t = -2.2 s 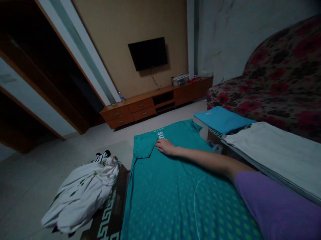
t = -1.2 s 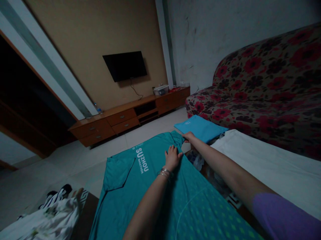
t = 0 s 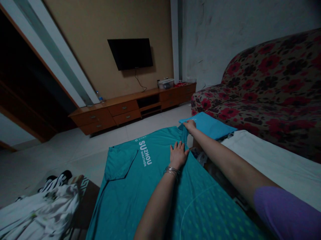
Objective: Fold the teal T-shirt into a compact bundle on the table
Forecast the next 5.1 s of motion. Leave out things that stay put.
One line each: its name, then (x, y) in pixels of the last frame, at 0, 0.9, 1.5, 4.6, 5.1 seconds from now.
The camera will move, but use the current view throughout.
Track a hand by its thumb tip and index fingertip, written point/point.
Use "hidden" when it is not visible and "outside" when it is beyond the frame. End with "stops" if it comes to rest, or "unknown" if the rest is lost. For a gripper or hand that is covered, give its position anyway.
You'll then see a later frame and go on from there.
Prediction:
teal T-shirt: (178, 185) (178, 190) (169, 185) (172, 215) (175, 205)
left hand: (189, 150)/(185, 144) (192, 155)/(185, 149) (176, 157)/(171, 150) unknown
right hand: (181, 123)/(183, 123) (188, 140)/(182, 140) (165, 130)/(167, 130) (122, 145)/(121, 143) (136, 147)/(134, 142)

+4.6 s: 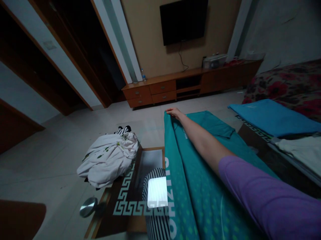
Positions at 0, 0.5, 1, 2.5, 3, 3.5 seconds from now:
teal T-shirt: (206, 180) (207, 175) (235, 188) (241, 183) (221, 170) (237, 191)
right hand: (167, 114)/(166, 112) (177, 119)/(175, 114) (192, 127)/(187, 124) outside unknown

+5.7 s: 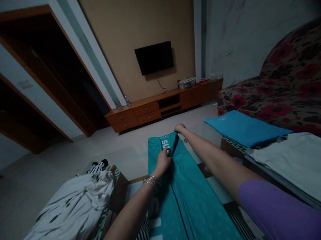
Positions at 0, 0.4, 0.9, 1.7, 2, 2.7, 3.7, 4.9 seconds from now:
teal T-shirt: (183, 187) (182, 188) (181, 191) (187, 198) (196, 220) outside outside outside
left hand: (169, 159)/(170, 150) (167, 158)/(165, 150) (158, 147)/(160, 145) (169, 172)/(165, 161) (177, 198)/(178, 183) outside outside unknown

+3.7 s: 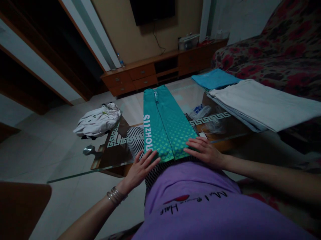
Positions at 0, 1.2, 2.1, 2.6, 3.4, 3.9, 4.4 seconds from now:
teal T-shirt: (163, 121) (165, 125) (165, 127) (154, 105) (159, 115) (158, 111) (158, 115)
left hand: (150, 166)/(160, 160) (154, 166)/(158, 159) (138, 140)/(144, 141) (138, 88)/(141, 91) (146, 97)/(147, 93) (166, 122)/(171, 119) (178, 120)/(177, 121)
right hand: (195, 152)/(184, 151) (175, 159)/(171, 156) (183, 133)/(175, 135) (153, 83)/(153, 89) (160, 93)/(153, 94) (156, 89)/(154, 89) (164, 92)/(162, 92)

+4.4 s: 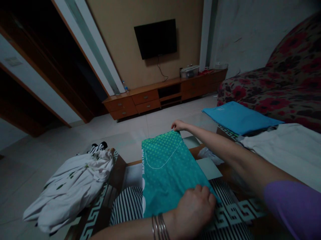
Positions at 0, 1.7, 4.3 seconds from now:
teal T-shirt: (171, 173) (172, 178) (177, 172)
left hand: (212, 207)/(210, 207) (146, 211)/(158, 207) (148, 151)/(148, 148)
right hand: (175, 131)/(173, 130) (213, 203)/(209, 201) (165, 126)/(166, 126)

